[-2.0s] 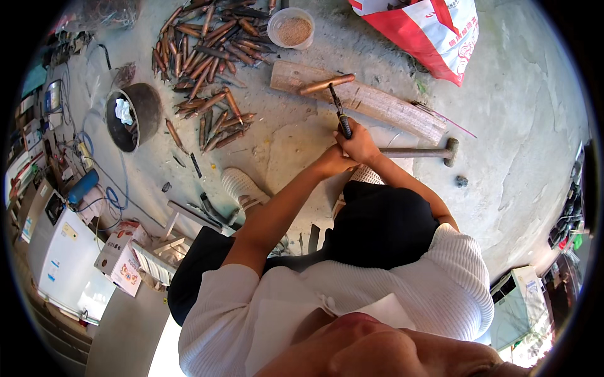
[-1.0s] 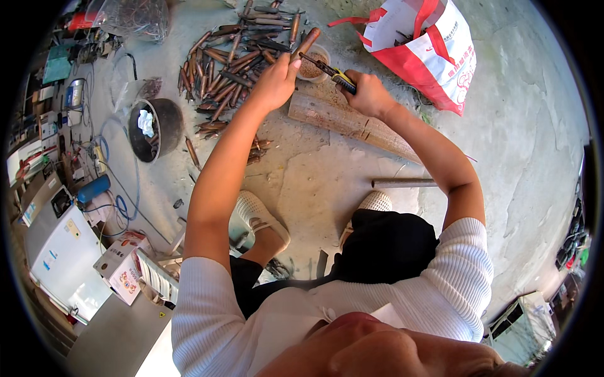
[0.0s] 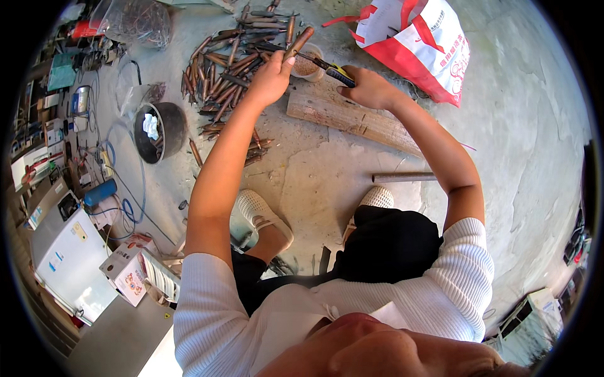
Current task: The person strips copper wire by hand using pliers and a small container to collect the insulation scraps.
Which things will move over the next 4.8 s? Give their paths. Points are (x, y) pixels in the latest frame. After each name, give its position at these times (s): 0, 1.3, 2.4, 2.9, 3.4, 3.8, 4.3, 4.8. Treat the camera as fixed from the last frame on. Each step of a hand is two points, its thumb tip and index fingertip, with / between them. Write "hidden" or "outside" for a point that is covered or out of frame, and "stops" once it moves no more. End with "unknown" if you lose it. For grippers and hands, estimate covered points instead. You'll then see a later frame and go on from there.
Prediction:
yellow and black cutting pliers: (338, 74) (367, 101) stops
bright copper tube: (292, 51) (301, 56) (309, 47) (303, 47) (308, 45) (307, 43) (306, 50) (304, 55)
left hand: (292, 59)/(286, 60) (295, 62)/(287, 57) (304, 49)/(302, 48) (298, 49)/(296, 46) (302, 48)/(298, 48) (301, 45)/(295, 49) (300, 61)/(295, 50) (288, 57)/(283, 52)
right hand: (341, 91)/(346, 79) (310, 62)/(309, 50) (317, 53)/(320, 46) (310, 53)/(317, 47) (319, 53)/(321, 46) (311, 47)/(316, 43) (313, 49)/(319, 37) (311, 53)/(318, 46)

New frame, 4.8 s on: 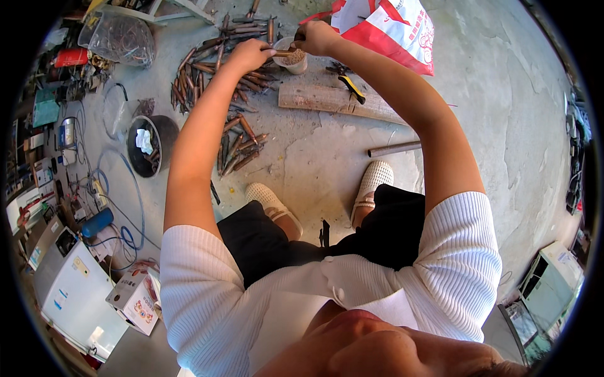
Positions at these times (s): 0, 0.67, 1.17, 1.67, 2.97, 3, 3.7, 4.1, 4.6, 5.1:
yellow and black cutting pliers: (351, 82) (351, 82) (351, 82) (351, 82) (357, 67) (354, 67) (324, 92) stops
bright copper tube: (287, 50) (283, 44) (282, 47) (361, 12) hidden hidden hidden hidden hidden hidden
dark tarnished copper tube: hidden hidden hidden hidden (225, 77) (225, 76) (282, 62) (284, 64) (285, 68) (287, 68)
left hand: (273, 53)/(267, 50) (283, 35)/(276, 32) (248, 20)/(248, 27) (218, 64)/(213, 65) (222, 87)/(221, 89) (223, 85)/(224, 87) (276, 74)/(281, 69) (279, 76)/(283, 70) (280, 79)/(285, 73) (282, 79)/(286, 74)
right hand: (294, 46)/(299, 40) (290, 46)/(291, 43) (286, 41)/(289, 36) (357, 6)/(365, 0) (355, 79)/(367, 70) (354, 79)/(363, 73) (323, 110)/(319, 100) (323, 112)/(319, 96) (324, 114)/(320, 103) (322, 113)/(325, 108)

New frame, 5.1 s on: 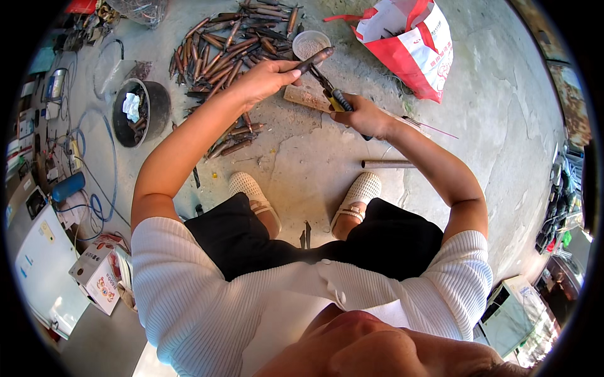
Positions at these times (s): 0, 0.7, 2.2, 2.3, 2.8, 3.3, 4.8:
yellow and black cutting pliers: (338, 99) (338, 85) (331, 94) (332, 94) (330, 98) (331, 93) (308, 92)
dark tarnished copper tube: (309, 62) (316, 41) (320, 54) (319, 56) (308, 62) (308, 54) (282, 65)
left hand: (301, 73)/(304, 68) (333, 115)/(326, 100) (347, 143)/(337, 111) (346, 143)/(338, 115) (344, 95)/(341, 94) (342, 89)/(337, 90) (317, 79)/(318, 86)
right hand: (332, 116)/(334, 112) (328, 92)/(327, 95) (323, 106)/(323, 100) (323, 106)/(323, 101) (323, 108)/(322, 95) (320, 109)/(323, 97) (311, 135)/(318, 100)

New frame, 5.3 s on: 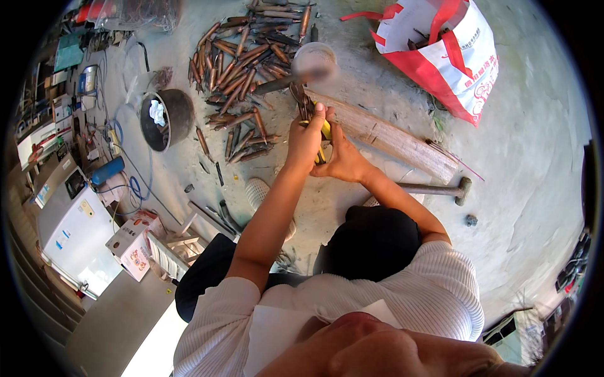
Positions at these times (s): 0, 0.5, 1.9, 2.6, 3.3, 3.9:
yellow and black cutting pliers: (312, 119) (318, 112) (313, 82) (315, 84) (322, 97) (324, 95)
dark tarnished copper tube: (290, 81) (300, 72) (293, 51) (291, 44) (305, 53) (315, 55)
left hand: (320, 105)/(326, 109) (342, 107)/(337, 107) (324, 59)/(327, 81) (337, 85)/(339, 93) (336, 110)/(341, 112) (336, 108)/(339, 114)
right hand: (311, 168)/(328, 117) (309, 162)/(335, 116) (291, 116)/(320, 91) (306, 116)/(319, 102) (315, 113)/(321, 114) (314, 109)/(323, 115)

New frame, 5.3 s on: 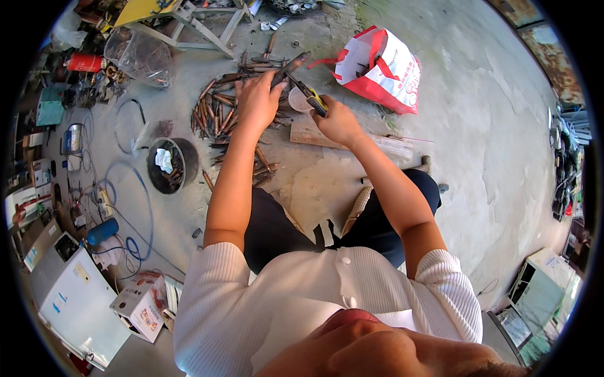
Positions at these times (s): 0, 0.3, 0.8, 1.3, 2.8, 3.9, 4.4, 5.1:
yellow and black cutting pliers: (314, 100) (314, 99) (314, 100) (315, 101) (325, 111) (328, 113) (325, 107) (321, 108)
dark tarnished copper tube: (287, 71) (281, 72) (280, 68) (285, 70) (303, 85) (304, 88) (297, 83) (295, 80)
left hand: (285, 84)/(275, 71) (282, 82)/(272, 76) (279, 78)/(271, 72) (282, 79)/(276, 73) (301, 93)/(293, 90) (302, 98)/(293, 96) (297, 91)/(288, 91) (294, 86)/(287, 92)
right hand: (313, 113)/(319, 101) (316, 113)/(321, 95) (316, 118)/(318, 110) (318, 119)/(319, 112) (323, 124)/(329, 127) (325, 122)/(332, 121) (323, 117)/(330, 114) (318, 120)/(325, 120)

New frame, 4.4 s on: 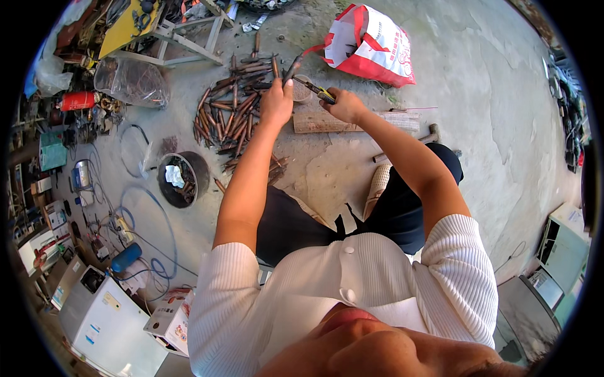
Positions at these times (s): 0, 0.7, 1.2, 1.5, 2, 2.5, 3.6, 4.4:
yellow and black cutting pliers: (322, 92) (318, 94) (318, 93) (322, 97) (325, 97) (337, 86) (338, 88) (320, 96)
dark tarnished copper tube: (289, 74) (287, 71) (289, 71) (292, 74) (293, 77) (301, 77) (301, 78) (286, 77)
left hand: (291, 81)/(282, 83) (286, 77)/(281, 85) (287, 78)/(281, 85) (291, 80)/(283, 85) (290, 78)/(285, 90) (297, 79)/(295, 87) (297, 81)/(297, 89) (283, 77)/(286, 90)
right hand: (322, 103)/(329, 98) (318, 106)/(325, 105) (318, 105)/(326, 107) (319, 107)/(330, 109) (326, 106)/(333, 102) (345, 93)/(349, 87) (347, 96)/(348, 90) (327, 105)/(330, 100)

